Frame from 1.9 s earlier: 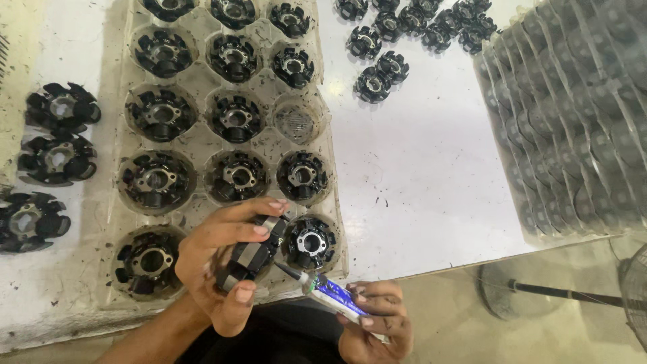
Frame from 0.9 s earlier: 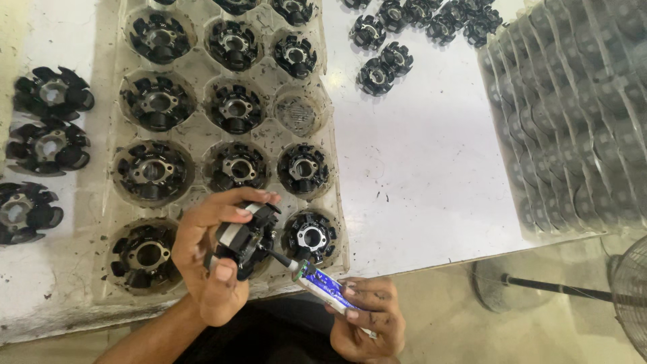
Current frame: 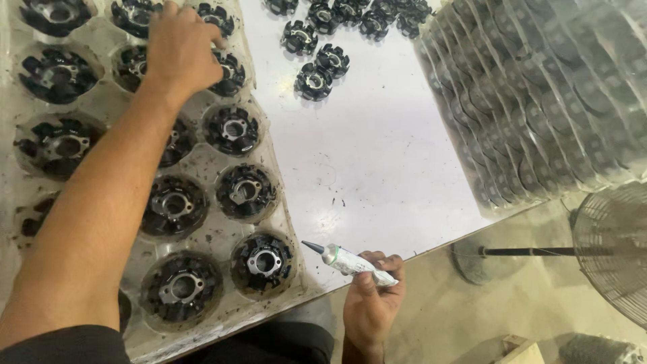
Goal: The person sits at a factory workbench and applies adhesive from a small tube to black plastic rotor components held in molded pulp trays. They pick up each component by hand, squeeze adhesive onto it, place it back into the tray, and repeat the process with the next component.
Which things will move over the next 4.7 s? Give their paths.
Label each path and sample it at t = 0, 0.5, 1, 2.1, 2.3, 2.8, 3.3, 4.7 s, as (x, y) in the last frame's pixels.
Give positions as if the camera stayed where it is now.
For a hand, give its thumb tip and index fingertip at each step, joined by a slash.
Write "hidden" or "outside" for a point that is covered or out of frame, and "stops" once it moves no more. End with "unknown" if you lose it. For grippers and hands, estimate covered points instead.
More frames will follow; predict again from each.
white and blue adhesive tube: (354, 264) (340, 261) (340, 245) (262, 245) (245, 234) (218, 250) (205, 261) (212, 275)
black rotor with metal hub: (135, 15) (135, 15) (135, 15) (11, 221) (22, 223) (44, 247) (55, 246) (89, 255)
left hand: (216, 51)/(224, 39) (210, 11)/outside unknown
right hand: (364, 274)/(381, 266) (354, 268)/(363, 260) (352, 252)/(359, 245) (273, 256)/(299, 245) (258, 245)/(282, 240) (234, 257)/(254, 264) (232, 263)/(235, 280) (224, 280)/(245, 294)

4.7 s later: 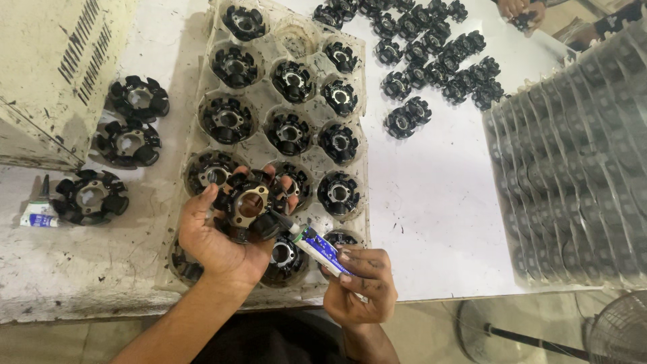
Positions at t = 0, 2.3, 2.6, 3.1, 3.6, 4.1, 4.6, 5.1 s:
white and blue adhesive tube: (320, 251) (398, 268) (408, 269) (354, 270) (339, 300) (339, 297) (340, 298) (345, 297)
black rotor with metal hub: (250, 205) (297, 41) stops
black rotor with metal hub: (245, 22) (249, 24) (256, 24) (252, 206) (283, 255) (290, 249) (283, 239) (275, 244)
left hand: (209, 185)/(242, 172) (255, 14)/(239, 9) (276, 28)/(257, 22) (220, 200)/(252, 164) (273, 260)/(298, 231) (281, 246)/(305, 223) (269, 236)/(296, 217) (237, 227)/(271, 210)
right hand: (326, 258)/(346, 273) (404, 279)/(410, 279) (411, 281)/(420, 280) (356, 283)/(381, 284) (339, 307)/(367, 324) (344, 306)/(361, 322) (340, 303)/(358, 321) (346, 305)/(366, 323)

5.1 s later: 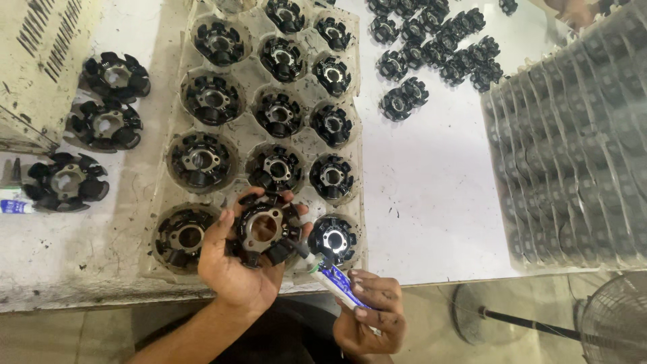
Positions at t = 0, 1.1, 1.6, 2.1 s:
white and blue adhesive tube: (339, 282) (343, 272) (378, 273) (378, 276)
black rotor with metal hub: (264, 227) (258, 210) hidden hidden
left hand: (223, 210)/(259, 192) (221, 175)/(261, 174) unknown
right hand: (340, 289)/(360, 307) (351, 280)/(368, 292) (382, 281)/(401, 289) (379, 285)/(396, 287)

